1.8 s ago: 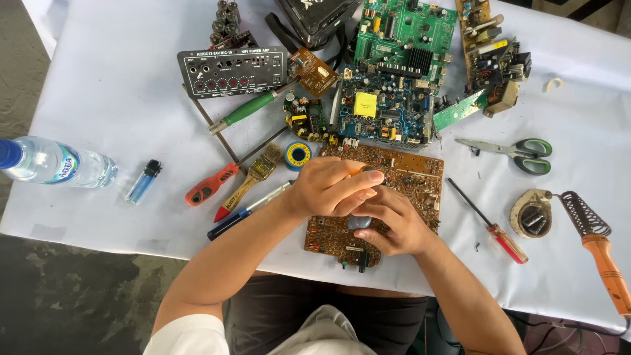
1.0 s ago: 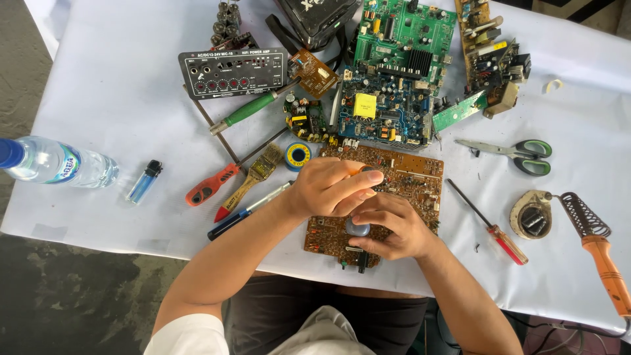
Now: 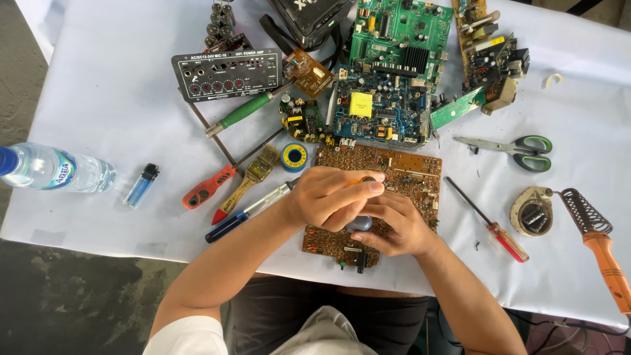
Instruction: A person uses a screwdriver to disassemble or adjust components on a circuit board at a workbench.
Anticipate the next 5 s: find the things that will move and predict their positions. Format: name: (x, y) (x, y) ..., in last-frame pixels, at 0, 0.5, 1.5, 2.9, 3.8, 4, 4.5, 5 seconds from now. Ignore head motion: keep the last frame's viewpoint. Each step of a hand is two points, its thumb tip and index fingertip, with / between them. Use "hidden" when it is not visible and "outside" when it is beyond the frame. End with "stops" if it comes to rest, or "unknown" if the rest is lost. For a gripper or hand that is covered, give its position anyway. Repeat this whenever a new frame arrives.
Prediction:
orange-handled screwdriver: (357, 182) (350, 188) (352, 181) (361, 187) (362, 193) (359, 190) (338, 182) (349, 189)
blue-grey handled screwdriver: (359, 224) (361, 230) (353, 230) (359, 226) (360, 226) (361, 226) (373, 227) (363, 235)
left hand: (356, 198)/(384, 188) (367, 219)/(383, 198) (359, 194)/(376, 190) (365, 200)/(385, 188) (370, 198)/(384, 180) (368, 197)/(377, 179) (349, 188)/(350, 175) (360, 192)/(366, 169)
right hand: (354, 235)/(354, 212) (363, 240)/(355, 222) (356, 241)/(358, 225) (366, 232)/(362, 223) (361, 239)/(361, 225) (357, 239)/(354, 217) (360, 243)/(362, 222) (350, 248)/(351, 225)

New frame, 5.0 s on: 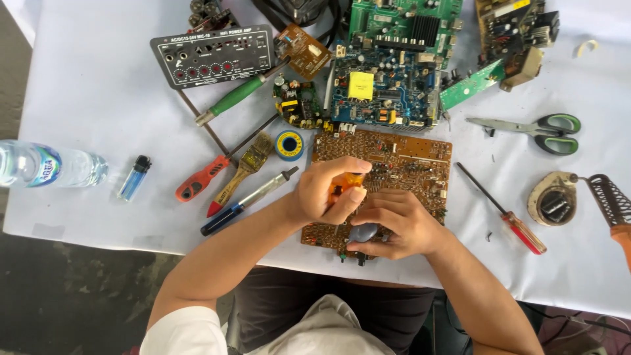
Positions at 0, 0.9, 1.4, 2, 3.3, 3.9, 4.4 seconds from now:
orange-handled screwdriver: (345, 184) (356, 180) (338, 175) (340, 182) (341, 189) (314, 162) (326, 154)
blue-grey handled screwdriver: (362, 233) (363, 222) (360, 226) (357, 225) (359, 229) (416, 157) (396, 162)
left hand: (358, 187)/(364, 162) (372, 188)/(382, 148) (357, 175)/(366, 147) (357, 183)/(370, 157) (359, 190)/(372, 171) (333, 164)/(324, 147) (339, 154)/(329, 135)
right hand: (348, 247)/(348, 223) (353, 239)/(364, 211) (341, 234)/(344, 218) (340, 236)/(343, 219) (341, 239)/(344, 220) (400, 155)/(408, 142) (384, 160)/(388, 150)

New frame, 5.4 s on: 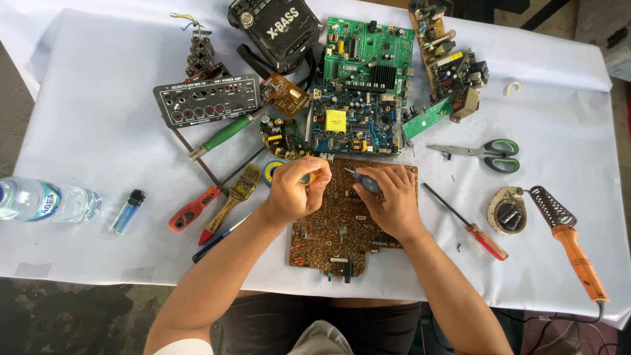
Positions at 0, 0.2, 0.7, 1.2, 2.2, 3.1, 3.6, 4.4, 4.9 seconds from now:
orange-handled screwdriver: (310, 178) (314, 181) (314, 183) (310, 194) (338, 207) (343, 210) (347, 212) (352, 211) (351, 205)
blue-grey handled screwdriver: (367, 182) (364, 188) (363, 187) (411, 173) (411, 181) (418, 183) stops
left hand: (324, 173)/(322, 163) (327, 170)/(328, 164) (328, 175)/(327, 168) (326, 189)/(320, 182) (356, 208)/(353, 197) (357, 212)/(356, 202) (359, 215)/(360, 205) (364, 217)/(362, 203) (360, 211)/(360, 196)
right hand: (357, 183)/(358, 171) (353, 188)/(354, 176) (352, 189)/(351, 175) (401, 172)/(398, 166) (403, 184)/(399, 179) (409, 189)/(405, 182) (410, 193)/(406, 187) stops

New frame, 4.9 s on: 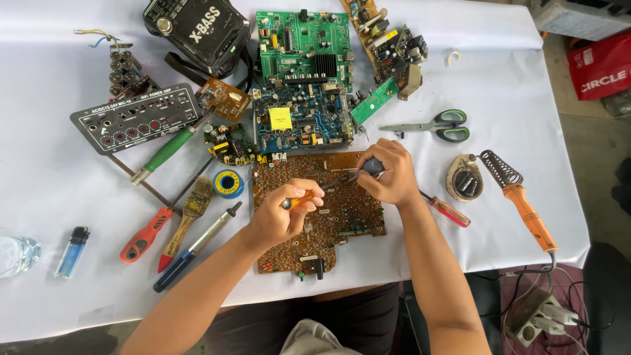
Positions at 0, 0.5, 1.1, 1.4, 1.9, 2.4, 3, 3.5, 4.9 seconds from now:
orange-handled screwdriver: (300, 200) (300, 199) (301, 203) (303, 204) (304, 204) (307, 206) (313, 205) (316, 207) (323, 218)
blue-grey handled screwdriver: (371, 167) (375, 166) (369, 175) (371, 175) (371, 176) (372, 179) (378, 176) (381, 173) (380, 180)
left hand: (311, 204)/(306, 190) (310, 205)/(304, 191) (310, 208)/(304, 195) (313, 209)/(307, 196) (313, 210)/(305, 194) (316, 212)/(307, 198) (321, 215)/(316, 198) (325, 216)/(320, 201) (330, 226)/(328, 212)
right hand: (363, 173)/(361, 171) (366, 172)/(363, 171) (360, 184)/(356, 179) (363, 184)/(359, 181) (363, 185)/(360, 183) (367, 187)/(361, 187) (373, 183)/(367, 183) (378, 180)/(372, 181) (379, 188)/(371, 189)

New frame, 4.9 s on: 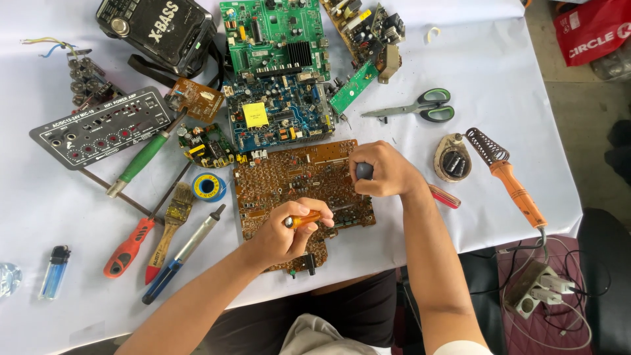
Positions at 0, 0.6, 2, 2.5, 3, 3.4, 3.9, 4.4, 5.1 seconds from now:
orange-handled screwdriver: (306, 218) (274, 198) (273, 202) (270, 203) (269, 203) (251, 199) (245, 201) (257, 196) (248, 193)
blue-grey handled screwdriver: (364, 172) (361, 166) (351, 179) (346, 182) (345, 184) (336, 190) (323, 194) (314, 204) (324, 185)
left hand: (314, 225)/(310, 211) (282, 203)/(274, 189) (281, 207)/(275, 193) (278, 208)/(269, 193) (275, 208)/(267, 192) (266, 205)/(249, 181) (261, 206)/(247, 184) (276, 203)/(256, 174) (266, 200)/(250, 176)
right hand: (364, 181)/(355, 182) (353, 176)/(348, 171) (341, 186)/(336, 183) (337, 192)/(331, 187) (335, 194)/(330, 190) (324, 202)/(319, 191) (309, 205)/(307, 198) (307, 210)/(286, 196) (314, 187)/(310, 178)

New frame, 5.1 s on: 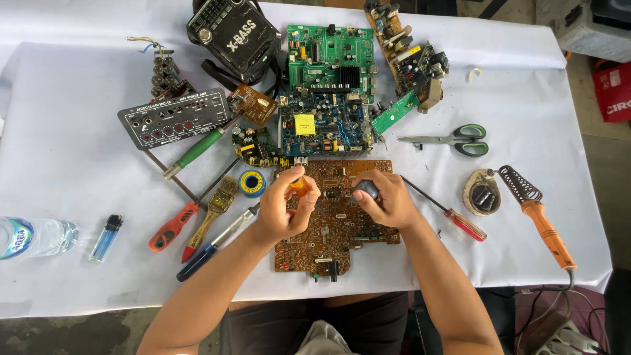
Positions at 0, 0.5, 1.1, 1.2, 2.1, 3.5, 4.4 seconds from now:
orange-handled screwdriver: (300, 185) (312, 192) (311, 199) (316, 198) (319, 203) (313, 192) (325, 200)
left hand: (313, 195)/(305, 170) (323, 201)/(322, 178) (326, 206)/(319, 189) (324, 211)/(321, 191) (334, 214)/(329, 196) (321, 205)/(324, 194) (333, 211)/(332, 198)

